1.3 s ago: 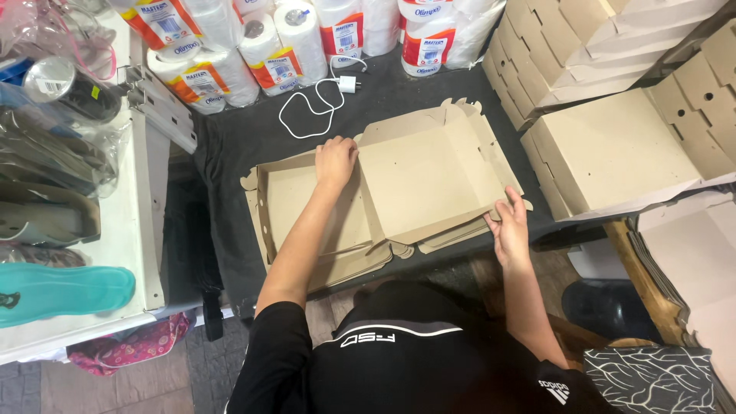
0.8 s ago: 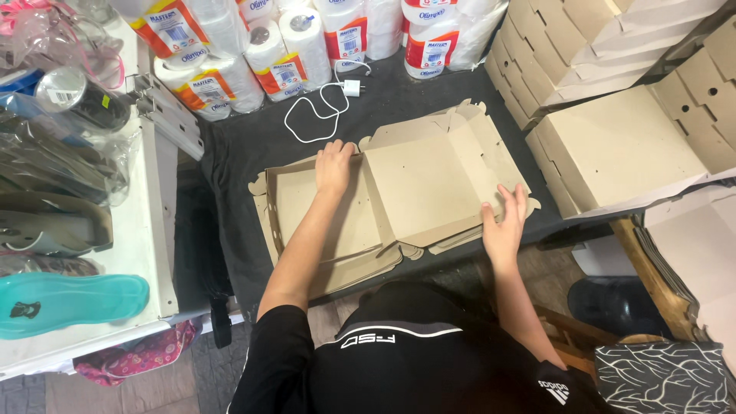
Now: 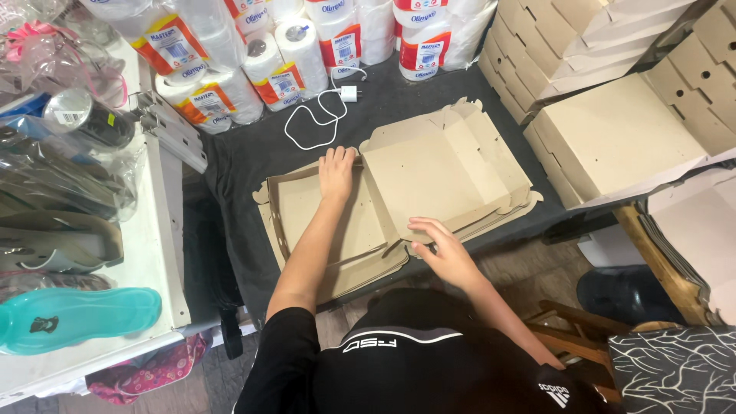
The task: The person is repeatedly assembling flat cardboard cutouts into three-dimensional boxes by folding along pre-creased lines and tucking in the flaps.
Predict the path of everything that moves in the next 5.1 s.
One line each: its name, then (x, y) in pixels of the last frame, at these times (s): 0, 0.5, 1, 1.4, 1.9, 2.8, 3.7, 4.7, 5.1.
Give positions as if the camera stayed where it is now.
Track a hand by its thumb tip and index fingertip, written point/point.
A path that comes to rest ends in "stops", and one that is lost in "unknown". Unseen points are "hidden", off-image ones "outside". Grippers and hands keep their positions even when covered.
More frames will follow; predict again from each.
left hand: (350, 158)/(350, 159) (352, 161)/(354, 158) (350, 173)/(353, 159) (306, 189)/(302, 169) (264, 206)/(262, 194) (271, 199)/(270, 186) (284, 214)/(280, 201) (284, 264)/(298, 257) (286, 260)/(298, 255)
right hand: (413, 246)/(406, 228) (401, 265)/(392, 247) (405, 257)/(396, 252) (409, 260)/(394, 258) (388, 260)/(375, 256) (379, 267)/(373, 254) stops

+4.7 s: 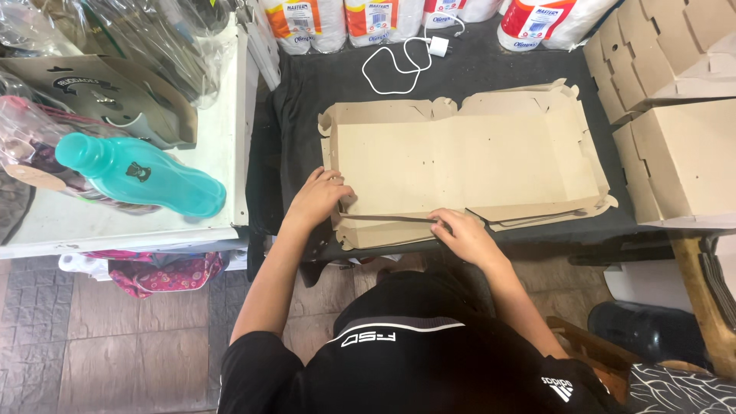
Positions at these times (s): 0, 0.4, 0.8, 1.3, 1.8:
left hand: (335, 202)/(350, 199) (335, 199)/(348, 197) (343, 197)/(351, 197) (348, 191)/(351, 182) (364, 161)/(354, 148)
right hand: (435, 227)/(428, 218) (436, 227)/(429, 216) (435, 228)/(428, 219) (430, 231)/(428, 233) (428, 222)/(427, 223)

